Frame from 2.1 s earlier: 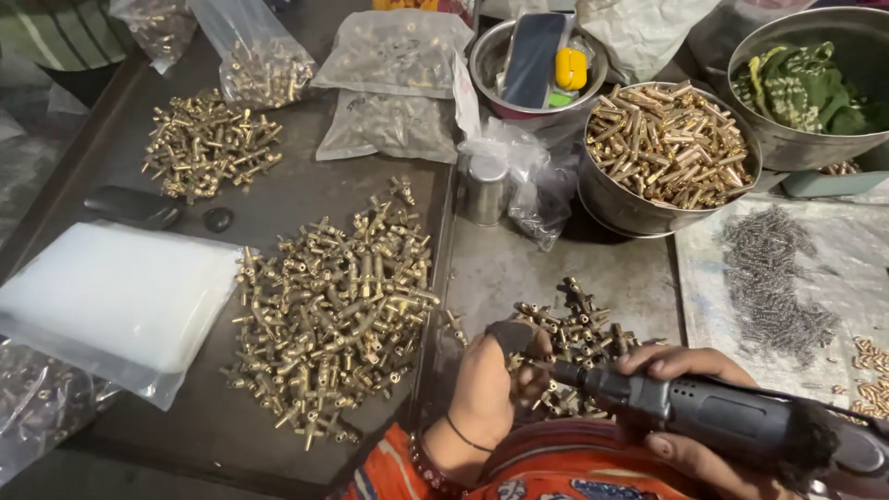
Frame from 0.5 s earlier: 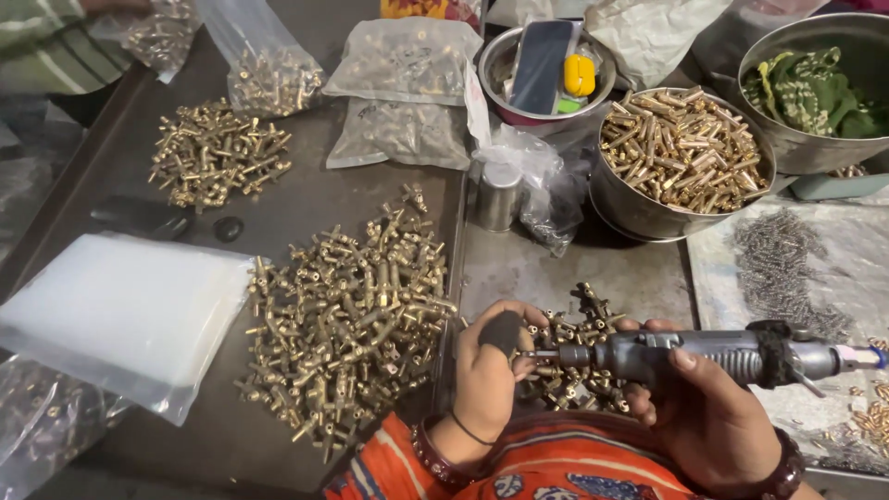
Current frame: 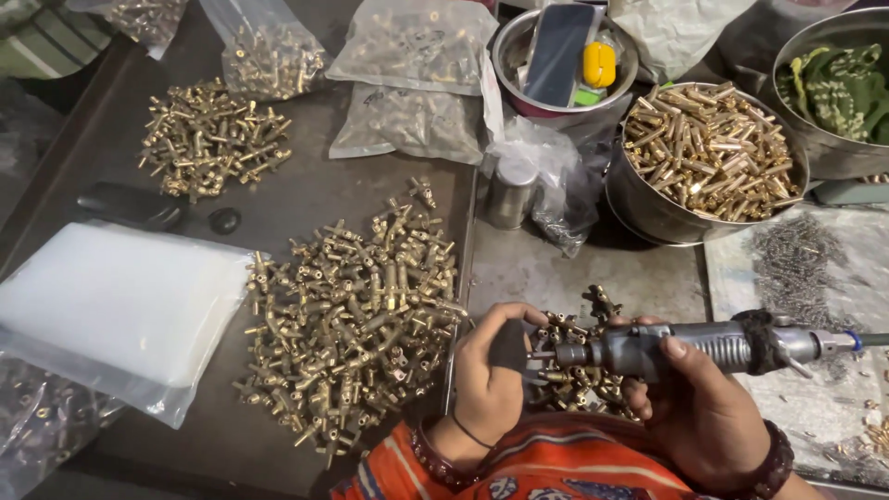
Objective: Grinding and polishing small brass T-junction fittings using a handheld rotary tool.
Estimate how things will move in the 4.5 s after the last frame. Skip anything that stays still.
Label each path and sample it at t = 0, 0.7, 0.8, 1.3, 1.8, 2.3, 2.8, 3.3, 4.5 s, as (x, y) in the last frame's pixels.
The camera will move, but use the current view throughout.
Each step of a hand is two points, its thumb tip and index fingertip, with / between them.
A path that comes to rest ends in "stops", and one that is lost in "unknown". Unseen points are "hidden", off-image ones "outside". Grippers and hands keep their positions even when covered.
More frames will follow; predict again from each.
grey and black handheld rotary tool: (699, 349) (720, 372) (729, 383) (746, 425) (738, 426) (723, 498) (695, 498) (731, 469) (816, 439)
left hand: (516, 324)/(538, 320) (524, 330)/(550, 327) (518, 320)/(542, 326) (513, 306)/(550, 331) (515, 314)/(553, 333) (529, 322)/(560, 345) (536, 328)/(563, 352) (504, 321)/(525, 328) (561, 304)/(573, 293)
right hand: (674, 345)/(636, 325) (686, 384)/(665, 329) (700, 402)/(680, 337) (685, 451)/(679, 375) (673, 453)/(669, 383) outside/(662, 469) outside/(653, 487) (661, 480)/(661, 427) (788, 433)/(755, 389)

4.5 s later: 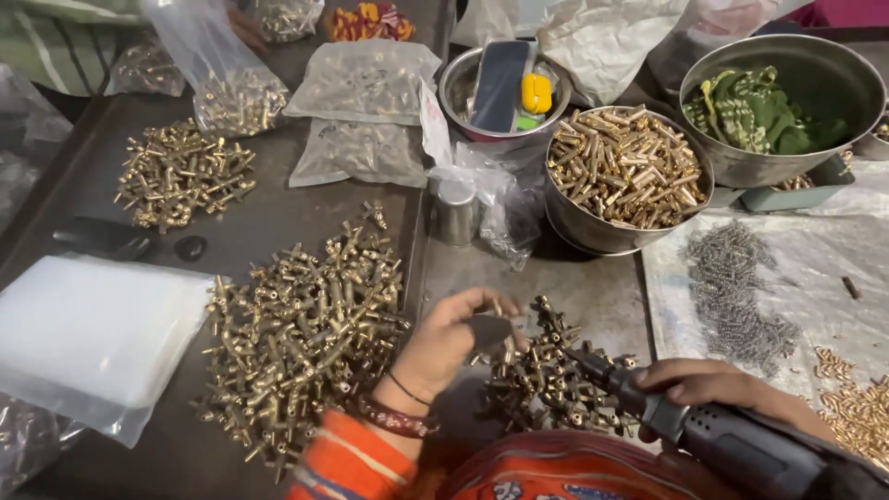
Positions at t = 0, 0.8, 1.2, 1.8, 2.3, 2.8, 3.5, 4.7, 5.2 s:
grey and black handheld rotary tool: (729, 442) (699, 434) (712, 465) (728, 427) (718, 448) (692, 452) (686, 445) (692, 455) (698, 455)
small brass T-fitting: (503, 346) (528, 351) (522, 363) (523, 382) (520, 391) hidden hidden hidden hidden
small brass T-fitting: hidden hidden hidden hidden hidden hidden (521, 301) (534, 384) (537, 379)
left hand: (505, 325)/(516, 315) (531, 319)/(552, 339) (515, 317)/(544, 342) (509, 345)/(538, 346) (509, 353)/(539, 353) (462, 296)/(465, 273) (519, 315)/(529, 310) (536, 349)/(554, 372) (537, 347)/(555, 373)
right hand: (706, 438)/(674, 397) (629, 447)/(637, 392) (639, 474)/(653, 416) (695, 459)/(677, 380) (659, 471)/(655, 404) (622, 467)/(632, 412) (623, 459)/(628, 407) (628, 468)/(635, 415) (634, 467)/(644, 413)

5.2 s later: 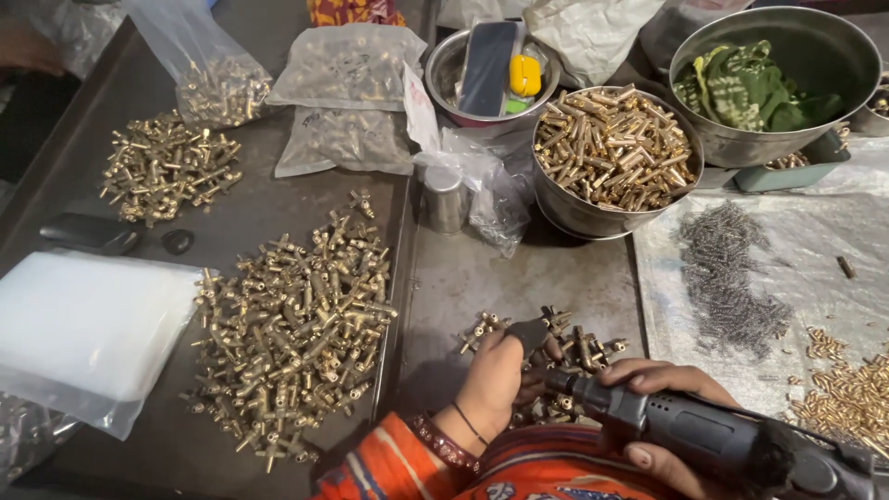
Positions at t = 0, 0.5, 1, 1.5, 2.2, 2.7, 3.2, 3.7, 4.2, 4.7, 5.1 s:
grey and black handheld rotary tool: (690, 431) (697, 438) (704, 439) (710, 431) (692, 389) (681, 385) (659, 387) (686, 401) (700, 424) (682, 441) (669, 431)
small brass T-fitting: (532, 361) (528, 362) (520, 362) (515, 365) (506, 374) (502, 366) (496, 363) hidden hidden hidden hidden
left hand: (531, 330)/(550, 354) (527, 324)/(546, 352) (521, 323)/(543, 350) (517, 323)/(547, 352) (503, 331)/(536, 345) (497, 324)/(526, 334) (490, 342)/(513, 336) (466, 353)/(468, 339) (468, 340)/(470, 326) (493, 336)/(502, 337) (492, 330)/(504, 357)
right hand: (628, 444)/(637, 390) (632, 450)/(639, 394) (642, 455)/(649, 395) (647, 450)/(652, 391) (677, 393)/(646, 355) (659, 385)/(634, 350) (634, 390)/(613, 345) (654, 407)/(647, 358) (659, 428)/(657, 378) (619, 455)/(626, 393) (608, 448)/(614, 390)

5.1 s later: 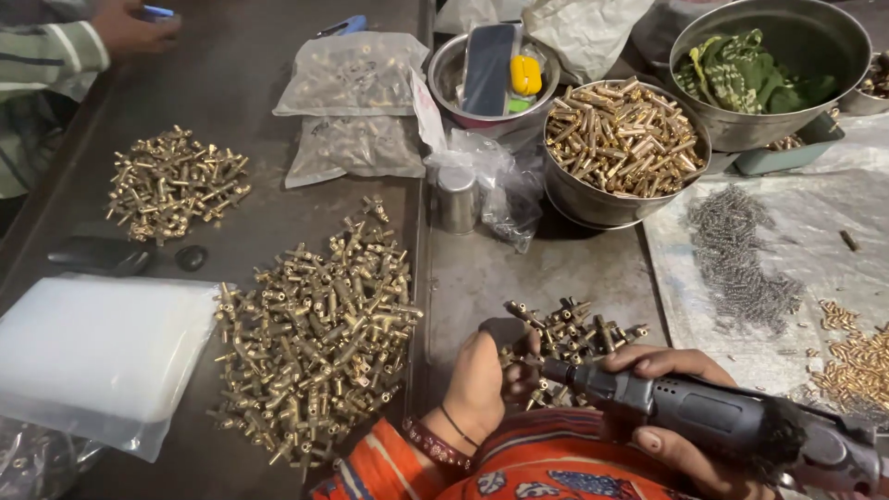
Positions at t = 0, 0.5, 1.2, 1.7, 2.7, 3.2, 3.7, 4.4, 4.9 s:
grey and black handheld rotary tool: (702, 412) (706, 423) (701, 451) (699, 432) (708, 425) (703, 406) (715, 416) (719, 413) (717, 403)
small brass T-fitting: (511, 358) (514, 358) (522, 363) (529, 374) hidden hidden hidden hidden hidden
left hand: (513, 324)/(528, 350) (514, 320)/(535, 346) (527, 330)/(547, 353) (533, 335)/(553, 359) (525, 310)/(535, 299) (530, 315)/(549, 335) (516, 295)/(549, 335) (521, 317)/(546, 320) (517, 314)/(542, 322)
right hand: (641, 434)/(643, 375) (641, 442)/(643, 386) (636, 469)/(641, 410) (645, 452)/(641, 396) (652, 444)/(658, 392) (643, 424)/(649, 371) (652, 435)/(657, 378) (657, 426)/(659, 367) (654, 421)/(655, 364)

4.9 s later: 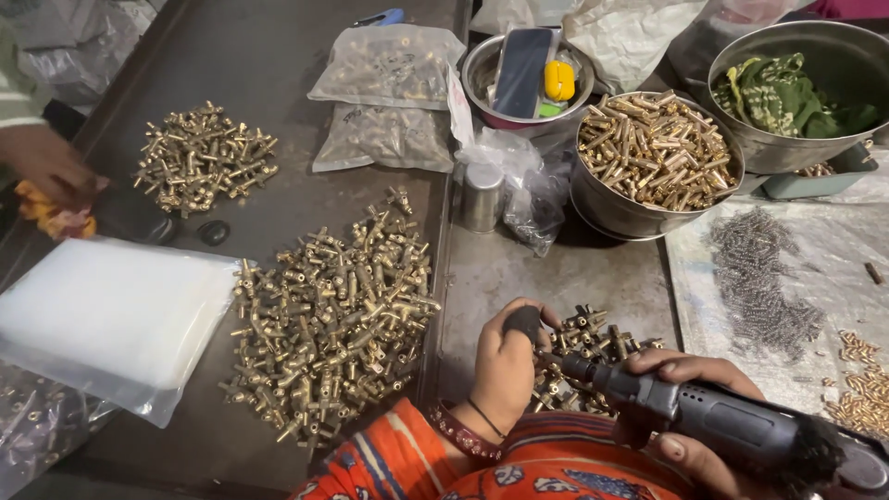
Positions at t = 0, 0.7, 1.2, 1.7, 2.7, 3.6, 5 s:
grey and black handheld rotary tool: (725, 421) (736, 424) (685, 433) (692, 421) (732, 445) outside (728, 489)
small brass T-fitting: hidden hidden hidden (528, 337) (549, 359) (571, 363) hidden
left hand: (526, 317)/(552, 326) (423, 298)/(429, 282) (527, 371)/(552, 342) (512, 346)/(524, 335) (548, 323)/(566, 351) (571, 329)/(591, 356) (551, 330)/(554, 307)
right hand: (659, 434)/(663, 377) (676, 429)/(680, 375) (672, 432)/(652, 400) (635, 433)/(644, 384) (667, 455)/(674, 400) outside/(686, 451) (672, 464)/(691, 415)

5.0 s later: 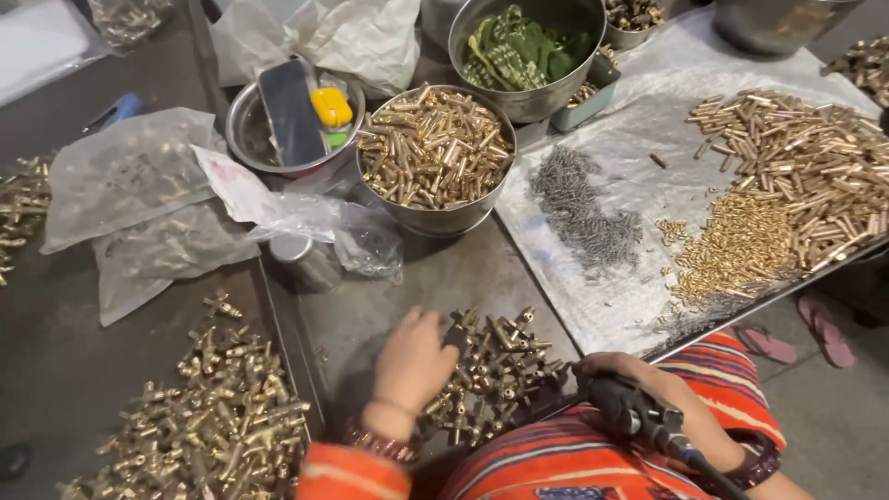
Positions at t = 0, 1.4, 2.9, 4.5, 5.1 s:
grey and black handheld rotary tool: (639, 414) (664, 339) (683, 350) (692, 421) (685, 402)
left hand: (447, 346)/(441, 321) (464, 334)/(475, 333) (380, 379)/(372, 368) (493, 357)/(518, 372) (356, 386)/(356, 389)
right hand: (591, 417)/(587, 363) (613, 373)/(602, 322) (652, 375)/(620, 325) (642, 463)/(625, 399) (633, 435)/(625, 379)

